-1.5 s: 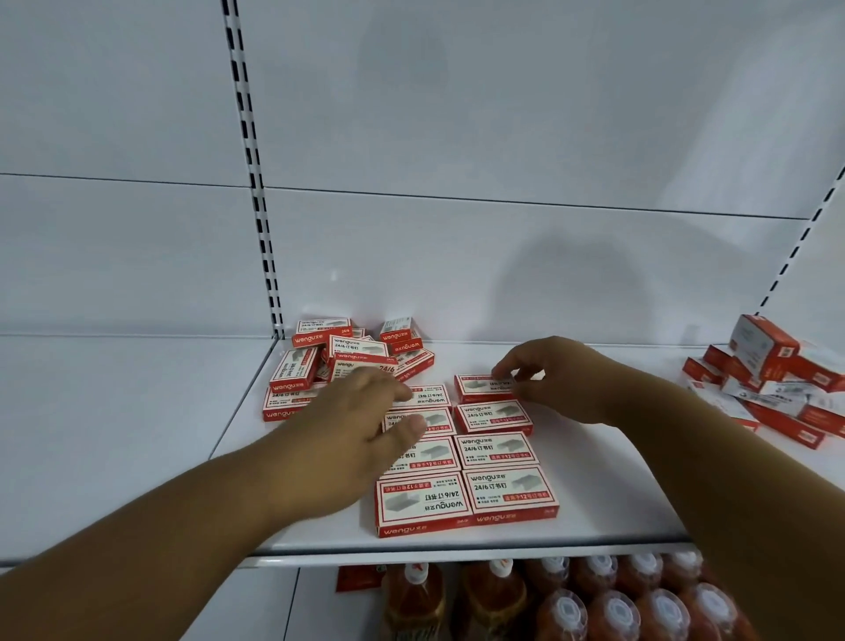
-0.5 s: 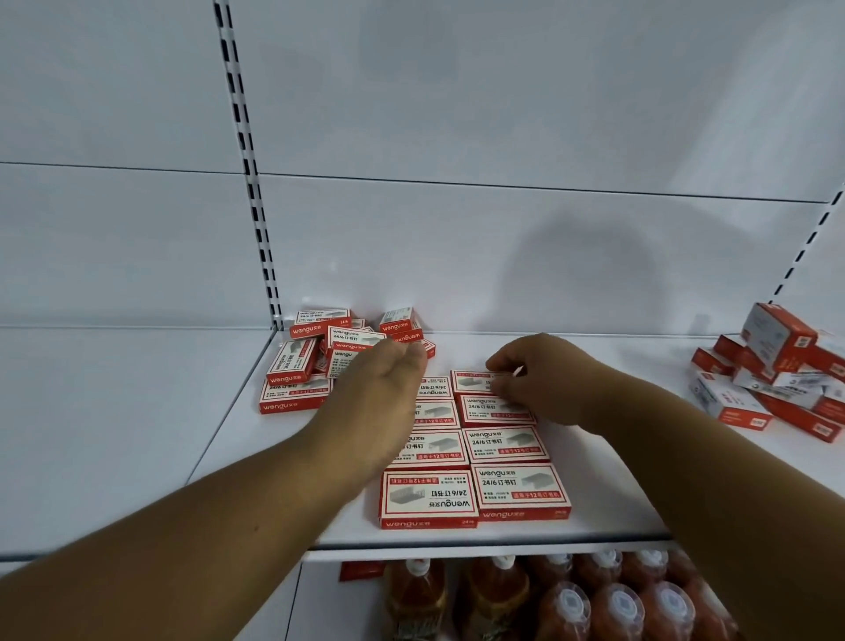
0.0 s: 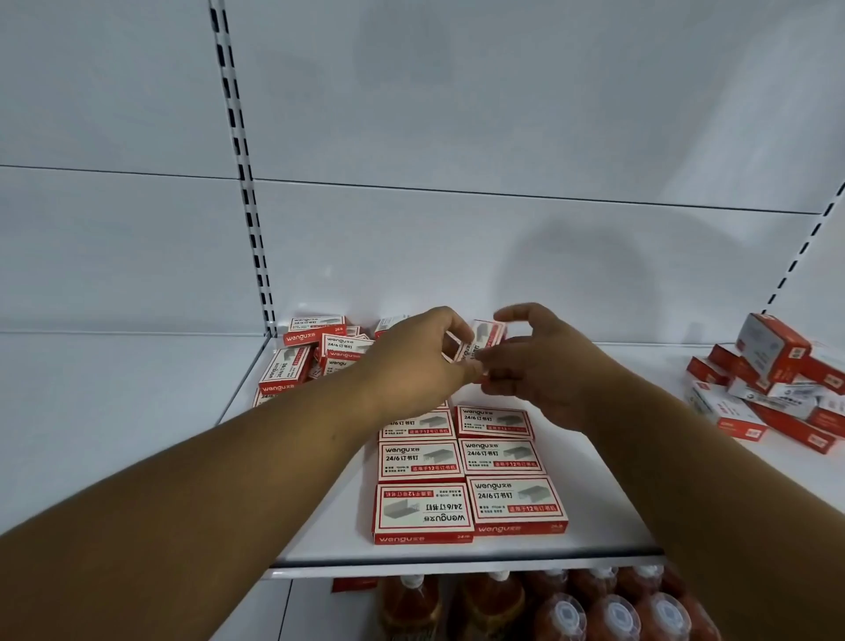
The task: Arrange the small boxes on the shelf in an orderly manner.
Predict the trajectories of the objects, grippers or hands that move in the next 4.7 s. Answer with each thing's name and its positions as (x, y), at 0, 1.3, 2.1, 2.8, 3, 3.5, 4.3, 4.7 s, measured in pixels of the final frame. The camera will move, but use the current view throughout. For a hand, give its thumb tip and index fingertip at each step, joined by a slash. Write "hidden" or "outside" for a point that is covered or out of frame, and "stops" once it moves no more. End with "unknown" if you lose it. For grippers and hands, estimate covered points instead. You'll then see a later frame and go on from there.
red and white staple box: (483, 338) (480, 400) (481, 396) (481, 396) (470, 395) (476, 398) (484, 392) (484, 390)
left hand: (485, 361)/(477, 335) (443, 549)/(448, 399) (464, 524)/(453, 392) (473, 504)/(462, 392) (464, 476)/(461, 396) (459, 449)/(457, 377) (395, 399)/(398, 396) (401, 404)/(400, 391)
right hand: (477, 363)/(488, 326) (502, 524)/(470, 399) (515, 346)/(484, 358) (471, 424)/(468, 378) (485, 517)/(457, 400) (491, 434)/(466, 377) (505, 398)/(513, 403) (504, 399)/(510, 394)

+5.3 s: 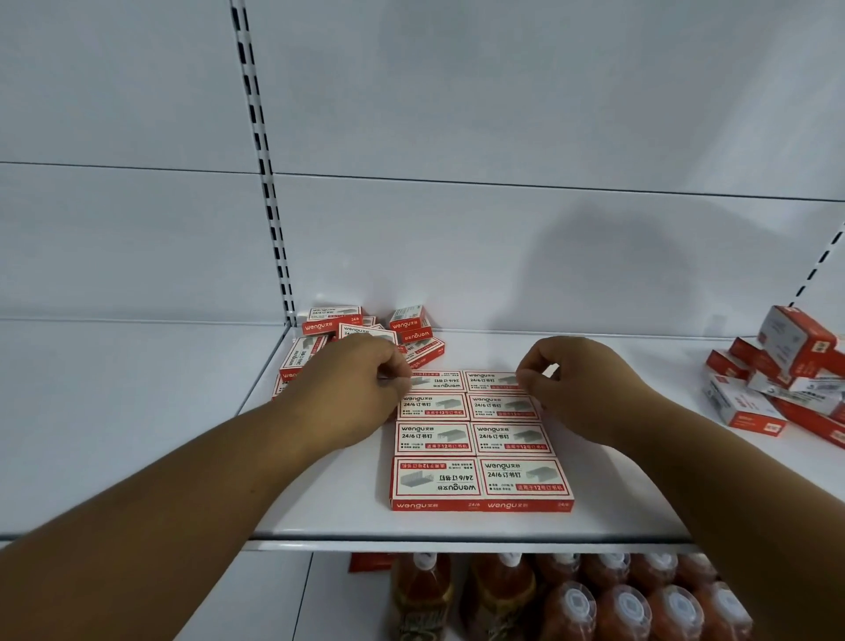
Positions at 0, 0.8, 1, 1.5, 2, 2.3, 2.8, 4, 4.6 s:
red and white staple box: (366, 332) (371, 338) (372, 339) (421, 319) (439, 374) (447, 429) (440, 466) stops
red and white staple box: hidden (388, 337) (428, 316) (486, 317) (527, 363) (538, 421) (537, 465) (529, 466) (529, 466)
red and white staple box: (409, 320) (409, 320) (409, 320) (409, 320) (409, 320) (409, 320) (409, 320) (407, 314) (401, 278)
left hand: (407, 373)/(407, 367) (385, 343)/(380, 311) (379, 354)/(376, 310) (418, 340)/(422, 288) (431, 410)/(445, 350) (447, 465)/(457, 402) (440, 495)/(449, 438) (420, 324)/(410, 301) (380, 263)/(383, 263)
right hand: (519, 366)/(520, 378) (399, 344)/(401, 338) (455, 325)/(439, 304) (512, 323)/(501, 309) (553, 392)/(548, 348) (565, 450)/(553, 405) (566, 501)/(555, 442) (438, 334)/(431, 330) (421, 322)/(429, 306)

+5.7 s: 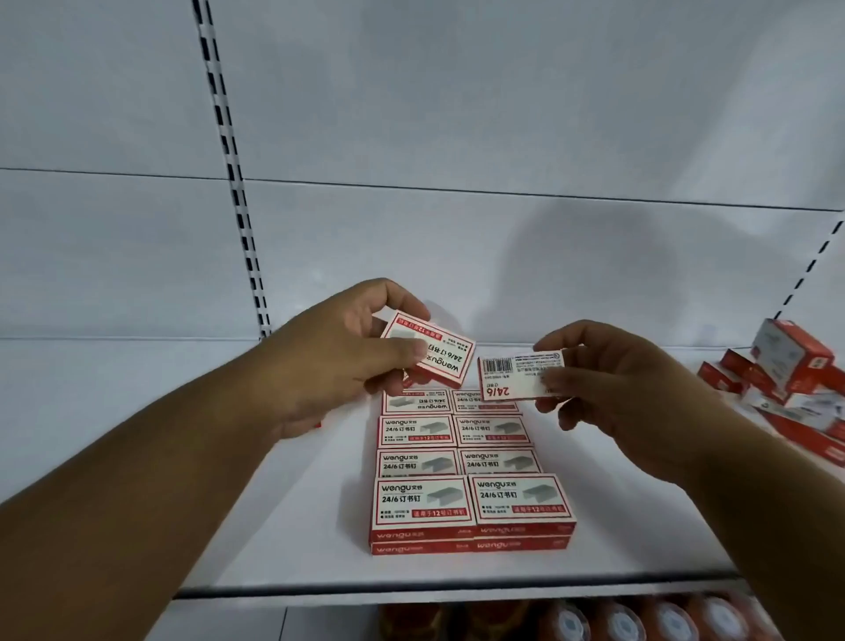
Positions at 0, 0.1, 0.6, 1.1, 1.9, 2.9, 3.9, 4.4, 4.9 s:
red and white staple box: (429, 349) (428, 373) (411, 422) (410, 410) (415, 401) (425, 446) (422, 456) stops
red and white staple box: (522, 375) (528, 382) (513, 419) (517, 400) (507, 395) (501, 443) (506, 455) stops
left hand: (421, 348)/(425, 329) (418, 375)/(425, 355) (391, 417)/(404, 400) (385, 401)/(400, 388) (393, 369)/(410, 355) (437, 448)/(446, 421) (435, 531)/(450, 459) (429, 453)/(431, 429) (393, 368)/(394, 349)
right hand: (546, 379)/(538, 364) (556, 386)/(549, 367) (536, 443)/(539, 428) (543, 409)/(528, 381) (486, 365)/(506, 350) (490, 440)/(486, 435) (526, 533)/(503, 463) (502, 476)/(496, 436) (443, 372)/(441, 365)

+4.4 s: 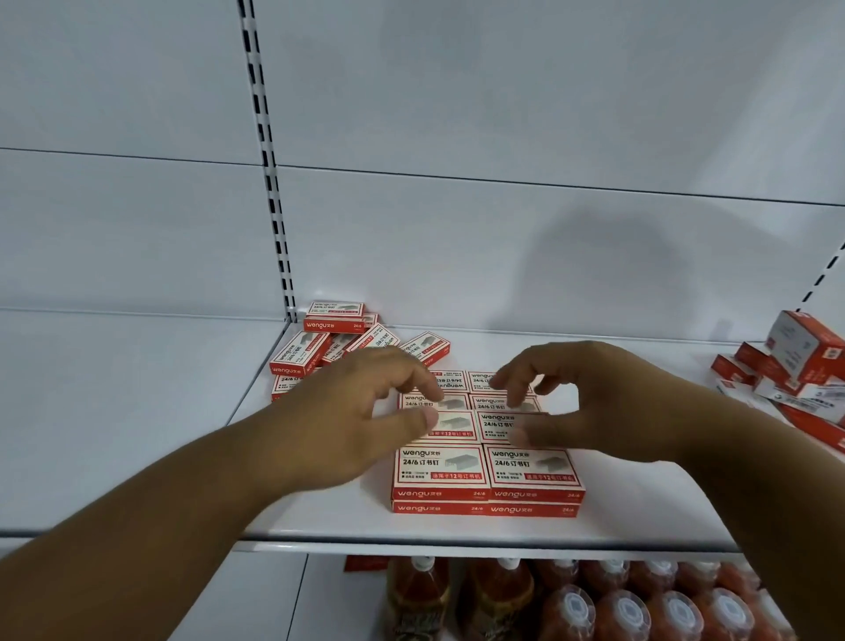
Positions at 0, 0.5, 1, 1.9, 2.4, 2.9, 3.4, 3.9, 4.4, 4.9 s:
red and white staple box: (374, 340) (377, 339) (379, 339) (436, 336) (396, 300) (415, 344) (440, 384) (435, 387) (437, 395) (433, 396)
red and white staple box: (425, 349) (425, 349) (420, 346) (512, 341) (506, 331) (510, 361) (511, 386) (509, 391) stops
left hand: (448, 417)/(449, 399) (413, 345)/(414, 328) (389, 357)/(368, 320) (426, 354)/(444, 309) (381, 308)/(394, 268) (419, 325)/(440, 311) (448, 362)/(458, 360) (431, 380)/(433, 376) (430, 385)/(432, 379) (388, 343)/(394, 344)
right hand: (516, 440)/(510, 408) (461, 350)/(459, 344) (438, 354)/(422, 333) (521, 365)/(533, 341) (514, 355)/(526, 338) (523, 390)/(529, 367) (531, 398)/(517, 382) (529, 388)/(523, 389) (529, 393)/(525, 394) (482, 354)/(484, 359)

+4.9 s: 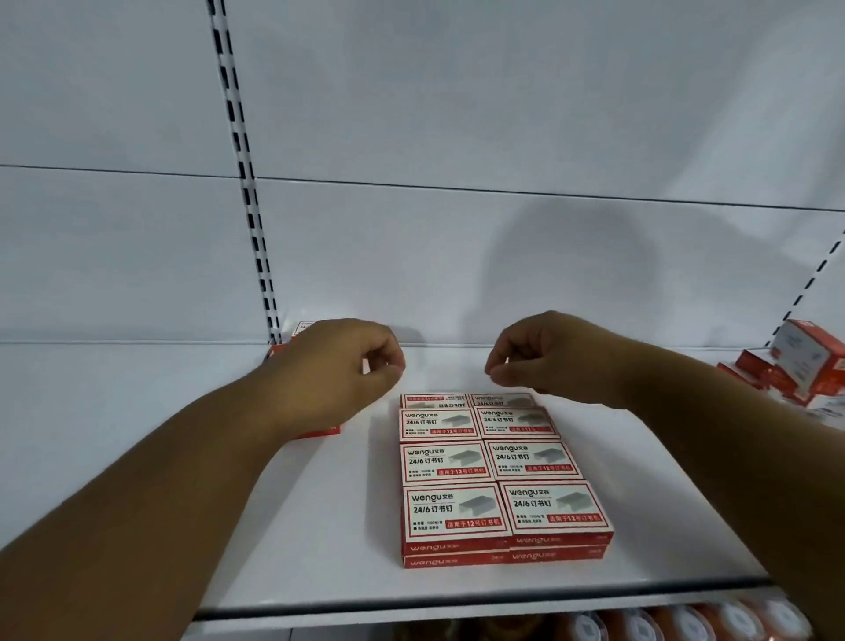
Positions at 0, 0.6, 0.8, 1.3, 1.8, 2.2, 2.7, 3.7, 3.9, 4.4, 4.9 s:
red and white staple box: (284, 382) (275, 393) (267, 393) (283, 333) (375, 343) (444, 334) (438, 348) (434, 389) stops
red and white staple box: (310, 421) (310, 421) (308, 415) (379, 345) (496, 337) (533, 333) (523, 354) (510, 392) stops
left hand: (384, 367)/(391, 369) (313, 355)/(300, 344) (313, 361)/(302, 325) (316, 308)/(305, 286) (384, 302)/(402, 297) (426, 331)/(454, 306) (421, 339)/(421, 330) (429, 327)/(449, 346) (436, 341)/(452, 354) (443, 343)/(459, 366) (375, 348)/(386, 353)
right hand: (486, 375)/(487, 380) (303, 425)/(328, 393) (305, 437)/(321, 393) (378, 373)/(380, 338) (512, 356)/(506, 328) (557, 334)/(543, 323) (548, 351)/(536, 344) (532, 351)/(498, 372) (527, 345)/(489, 365) (535, 330)/(491, 356) (465, 334)/(457, 349)

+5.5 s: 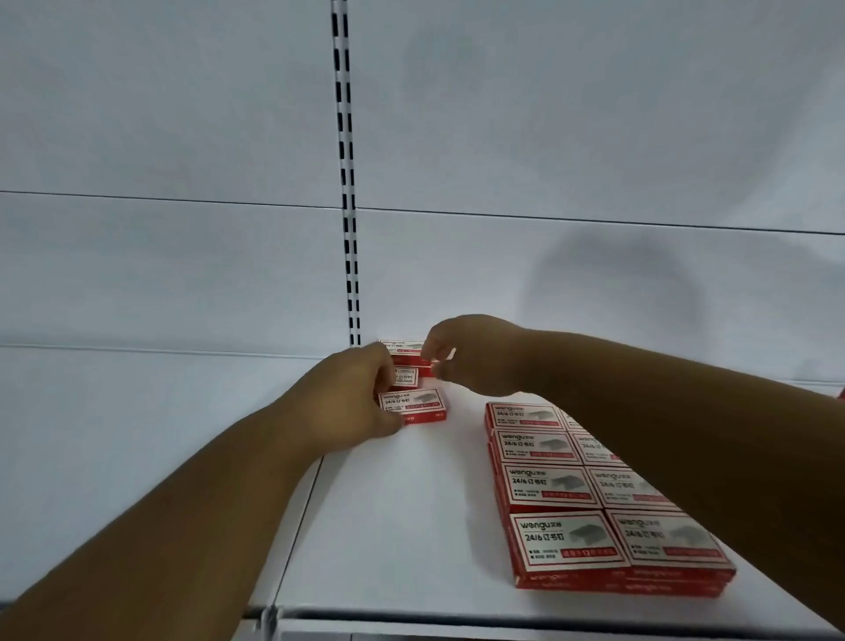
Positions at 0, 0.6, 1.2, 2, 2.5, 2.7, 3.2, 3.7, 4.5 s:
red and white staple box: (413, 404) (404, 409) (406, 404) (502, 381) (496, 400) (501, 396) (506, 393) (509, 397) (515, 400)
red and white staple box: (400, 377) (391, 378) (428, 365) (585, 379) (590, 391) (597, 370) (585, 392) (574, 400) (577, 403)
left hand: (402, 421)/(389, 391) (389, 429)/(379, 394) (398, 425)/(405, 392) (500, 395)/(506, 373) (492, 392)/(495, 385) (493, 388)/(495, 380) (496, 382)/(489, 380) (502, 391)/(495, 388) (398, 350)/(413, 339)
right hand: (429, 367)/(421, 359) (394, 387)/(414, 373) (449, 367)/(459, 363) (611, 378)/(613, 371) (613, 377)/(596, 376) (622, 348)/(603, 342) (589, 389)/(596, 390) (581, 380)/(572, 387) (467, 361)/(471, 361)

